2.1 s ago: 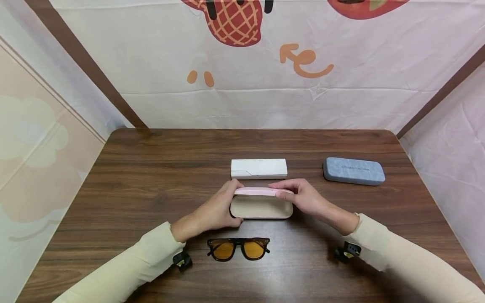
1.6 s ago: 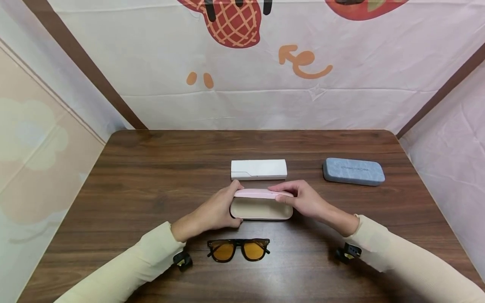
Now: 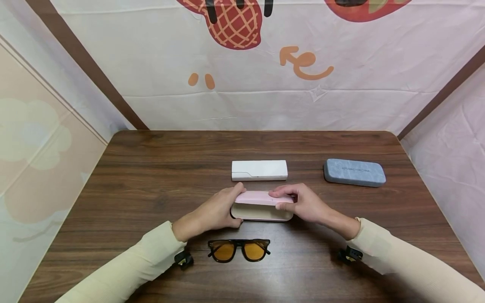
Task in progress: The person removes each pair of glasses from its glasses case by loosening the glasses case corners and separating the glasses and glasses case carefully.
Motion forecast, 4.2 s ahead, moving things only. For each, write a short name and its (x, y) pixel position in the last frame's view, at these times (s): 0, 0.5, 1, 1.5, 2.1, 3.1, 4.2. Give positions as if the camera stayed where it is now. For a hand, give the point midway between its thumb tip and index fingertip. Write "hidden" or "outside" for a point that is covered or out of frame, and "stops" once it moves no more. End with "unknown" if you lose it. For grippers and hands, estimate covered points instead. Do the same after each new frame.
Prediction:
pink glasses case: (262, 205) (262, 206) (261, 207) (261, 207) (262, 207) (259, 207) (245, 196)
left hand: (235, 208) (235, 209) (235, 210) (235, 210) (237, 208) (235, 207) (219, 196)
right hand: (263, 200) (263, 204) (263, 214) (263, 213) (262, 207) (261, 206) (247, 195)

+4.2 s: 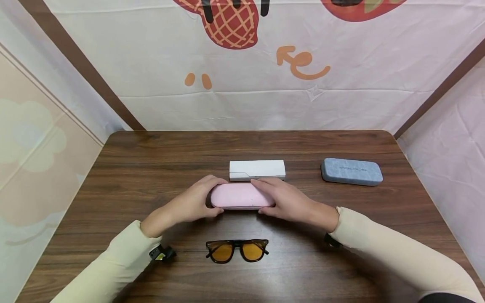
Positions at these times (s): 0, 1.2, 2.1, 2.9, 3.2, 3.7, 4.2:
pink glasses case: (242, 196) (200, 179) (186, 174) stops
left hand: (216, 196) (175, 180) (162, 175) (161, 172) (161, 172) (164, 171) (171, 166)
right hand: (245, 195) (204, 178) (189, 174) unknown

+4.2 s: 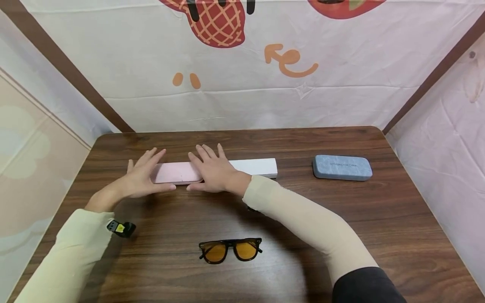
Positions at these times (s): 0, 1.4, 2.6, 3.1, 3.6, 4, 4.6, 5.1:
left hand: (161, 168) (190, 169) (222, 166) (225, 168) (224, 168) (224, 170) stops

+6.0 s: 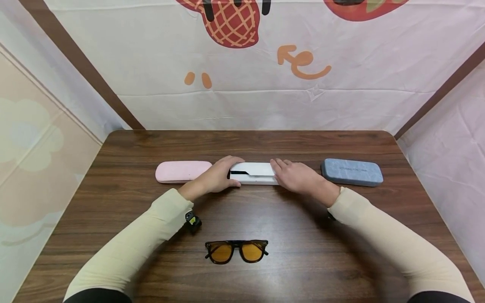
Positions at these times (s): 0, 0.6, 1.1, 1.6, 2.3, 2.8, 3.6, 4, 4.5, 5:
right hand: (264, 168) (264, 167) (265, 163) (265, 157) (265, 156) (264, 151) (260, 152) (253, 160) (248, 166) (248, 170)

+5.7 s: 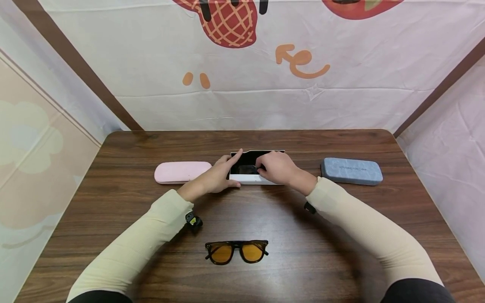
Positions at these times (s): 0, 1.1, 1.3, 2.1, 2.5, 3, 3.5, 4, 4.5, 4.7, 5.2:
brown tortoiseshell sunglasses: (258, 169) (260, 167) (260, 166) (260, 164) (263, 163) (266, 162) (272, 161) (277, 161) (282, 167) (285, 170) (290, 180)
right hand: (248, 170) (252, 167) (253, 165) (252, 164) (255, 163) (260, 162) (264, 162) (269, 161) (274, 168) (276, 171) (282, 181)

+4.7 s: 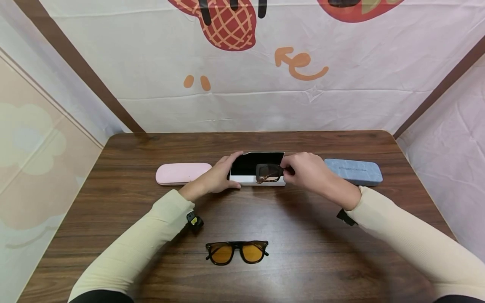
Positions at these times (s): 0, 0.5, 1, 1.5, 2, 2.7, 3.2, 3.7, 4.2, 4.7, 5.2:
brown tortoiseshell sunglasses: (284, 171) (290, 180) (292, 191) (294, 205) (297, 221) (301, 235) (303, 241) stops
right hand: (276, 172) (282, 181) (285, 192) (287, 205) (291, 220) (295, 233) (296, 240) (297, 240) (296, 240) (295, 240) (292, 234)

